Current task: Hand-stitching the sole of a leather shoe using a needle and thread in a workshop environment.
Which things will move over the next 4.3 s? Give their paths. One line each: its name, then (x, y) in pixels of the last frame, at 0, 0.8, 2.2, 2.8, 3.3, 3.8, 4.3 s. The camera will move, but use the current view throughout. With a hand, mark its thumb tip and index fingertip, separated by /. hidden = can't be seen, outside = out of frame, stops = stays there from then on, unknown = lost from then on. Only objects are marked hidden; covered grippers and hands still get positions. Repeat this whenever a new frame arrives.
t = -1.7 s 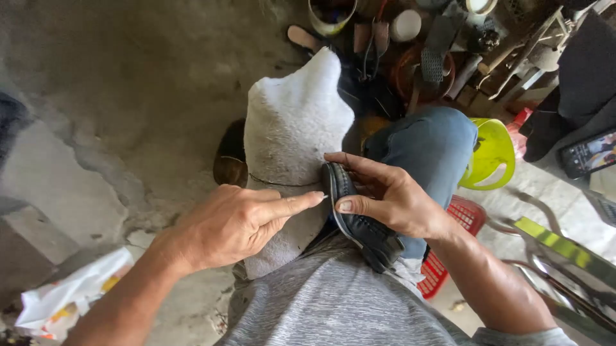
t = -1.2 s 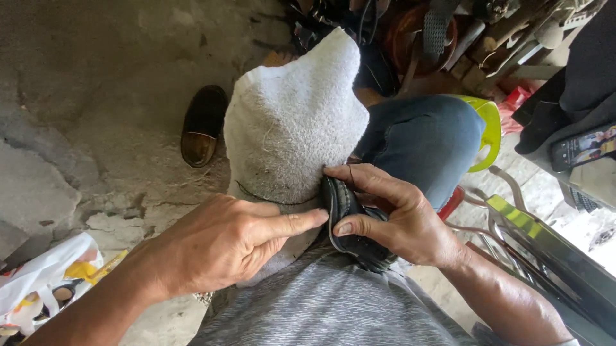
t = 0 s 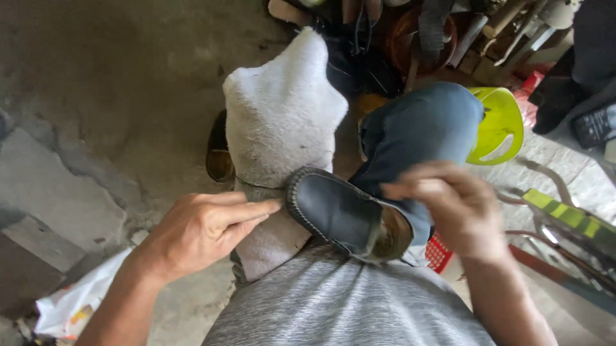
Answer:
dark leather loafer: (346, 215) (346, 228) (326, 216) (324, 216) (323, 217) (325, 221) (335, 221)
dark stitching thread: (262, 186) (316, 171) (308, 162) stops
left hand: (260, 222)/(278, 201) (257, 248)/(271, 223) (238, 211)/(248, 195) (240, 206)/(257, 192) (251, 211)/(264, 199) (256, 218)/(262, 203) (270, 213)/(280, 213)
right hand: (418, 184)/(405, 179) (376, 254)/(371, 245) (337, 200)/(314, 199) (332, 206)/(305, 202) (328, 216)/(303, 200) (335, 222)/(305, 199) (350, 227)/(328, 209)

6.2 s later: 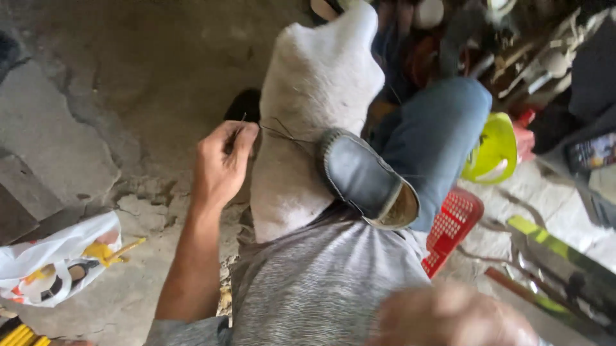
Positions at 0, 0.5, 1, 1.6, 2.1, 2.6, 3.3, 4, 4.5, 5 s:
dark leather loafer: (371, 181) (337, 164) (334, 167) (386, 173) (386, 173) (386, 173) (417, 178) (432, 187) (409, 176) (393, 179)
wooden-handled stitching awl: hidden hidden (70, 319) (53, 273) hidden hidden (396, 212) (454, 163) (335, 139) (176, 157)
dark stitching thread: (284, 133) (295, 178) (251, 213) (257, 194) (287, 149) (321, 135) (360, 137) (379, 126) (411, 120) (382, 107)
left hand: (255, 126)/(256, 137) (250, 215)/(254, 225) (167, 275)/(170, 279) (137, 249)/(141, 258) (307, 171)/(291, 185) (318, 154)/(316, 137) (402, 177)/(390, 169) (463, 134)/(472, 126) (360, 150)/(357, 170) (159, 116)/(178, 151)

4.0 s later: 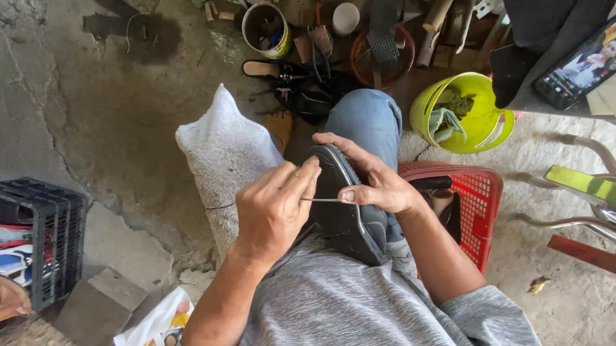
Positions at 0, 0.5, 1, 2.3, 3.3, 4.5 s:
dark leather loafer: (348, 211) (332, 205) (338, 206) stops
wooden-handled stitching awl: (318, 200) (163, 245) (90, 289) (172, 175) hidden hidden
dark stitching thread: (221, 207) (261, 183) (252, 173) (270, 153) (275, 155) (273, 169)
left hand: (317, 171)/(319, 162) (200, 238)/(198, 256) (63, 273)/(96, 282) (189, 155)/(188, 149) (253, 161)/(263, 157) (260, 172)/(276, 167)
right hand: (344, 197)/(319, 136) (311, 187)/(299, 134) (340, 212)/(334, 182) (395, 237)/(395, 223) (395, 235)/(398, 231) (445, 255)/(445, 282)

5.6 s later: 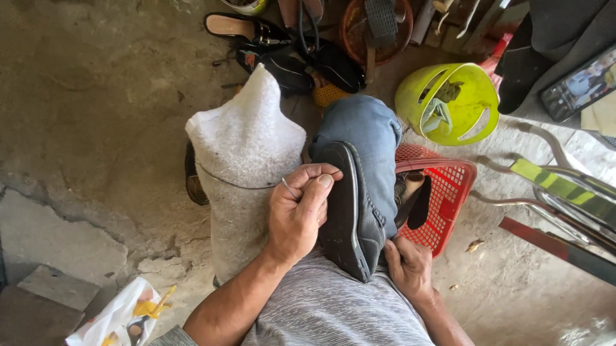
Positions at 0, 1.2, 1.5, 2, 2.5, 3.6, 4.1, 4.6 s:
dark leather loafer: (352, 211) (393, 249) (400, 279) (376, 272) (369, 262) (368, 268) (368, 275) (332, 274)
wooden-handled stitching awl: (287, 185) hidden hidden hidden (387, 304) (378, 300) (374, 301) (293, 281)
dark stitching thread: (241, 185) outside outside outside (495, 339) outside outside hidden
left hand: (326, 178)/(339, 177) (420, 316)/(434, 288) (386, 311)/(395, 291) (328, 310)/(329, 290) (359, 335)/(377, 318) (347, 341)/(364, 315) (340, 337)/(363, 316) (260, 315)/(282, 287)
right hand: (388, 243)/(401, 262) (445, 276)/(396, 203) (458, 294)/(409, 226) (425, 273)/(358, 230) (420, 262)/(346, 212) (424, 285)/(339, 220) (422, 298)/(342, 229) (325, 293)/(284, 222)

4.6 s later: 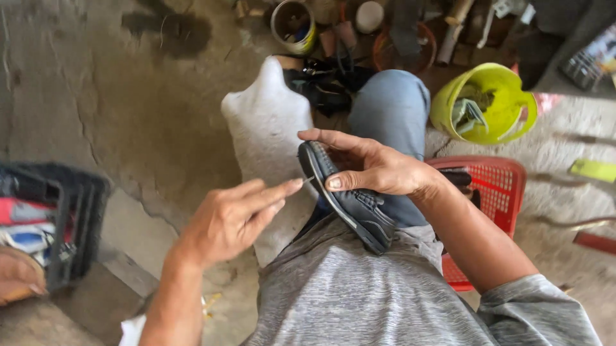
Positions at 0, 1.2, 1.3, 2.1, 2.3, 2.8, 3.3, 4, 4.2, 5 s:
dark leather loafer: (346, 200) (328, 161) (330, 161) (335, 190) (325, 189) (295, 216) (293, 203) (285, 203) (287, 204) (293, 214)
wooden-handled stitching awl: (307, 180) hidden hidden (286, 169) (234, 214) (217, 200) (179, 147) (227, 124) (239, 138) (325, 220)
dark stitching thread: hidden (295, 152) (296, 152) (279, 155) stops
left hand: (279, 208)/(297, 181) (279, 174)/(303, 147) (279, 171)/(302, 148) (260, 204)/(282, 171) (240, 245)/(263, 187) (165, 221)/(160, 192) (205, 203)/(177, 161) (212, 215)/(174, 164) (215, 218)/(176, 168) (243, 240)/(204, 192)
right hand: (331, 186)/(302, 134) (314, 153)/(303, 128) (313, 155)/(303, 127) (359, 231)/(370, 213) (349, 203)/(347, 201) (328, 195)/(315, 200) (325, 182)/(314, 188) (318, 174)/(315, 190) (319, 176)/(312, 190) (331, 183)/(330, 188)

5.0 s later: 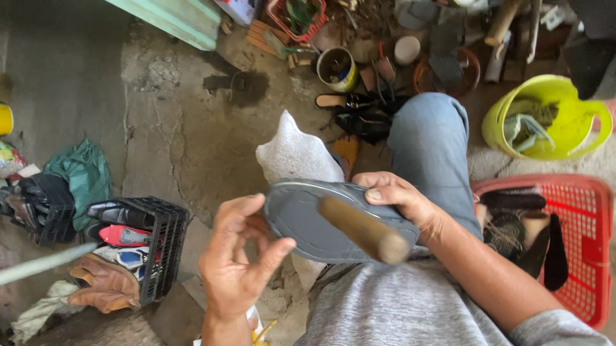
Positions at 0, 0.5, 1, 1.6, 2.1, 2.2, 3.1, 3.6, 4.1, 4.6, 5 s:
dark leather loafer: (332, 223) (342, 231) (346, 230) (340, 223) (323, 221) (322, 220) (274, 208) (247, 234) (265, 222) (322, 213) (359, 215)
wooden-handled stitching awl: (361, 229) (423, 260) (437, 255) (284, 311) (247, 303) (249, 299) (201, 216) (192, 226) (182, 236) (245, 246) (289, 240)
dark stitching thread: (323, 177) (323, 177) (323, 177) (323, 177) (323, 177) (323, 177) (346, 187) (275, 154) (275, 155) (256, 160) (292, 158)
left hand: (288, 242)/(258, 201) (303, 262)/(274, 224) (308, 262)/(279, 222) (265, 237)/(258, 214) (278, 244)/(248, 215) (276, 238)/(251, 208) (234, 223)/(271, 181) (219, 241)/(265, 192) (236, 245)/(254, 192) (309, 234)/(306, 185) (358, 236)/(350, 207)
right hand: (367, 196)/(368, 203) (377, 203)/(378, 204) (381, 202)/(380, 204) (388, 234)/(395, 219) (365, 249)/(376, 242) (364, 248)/(376, 240) (405, 185)/(398, 179) (331, 228)/(316, 204) (349, 245)/(340, 237) (377, 264)/(376, 272) (378, 221)/(371, 225)

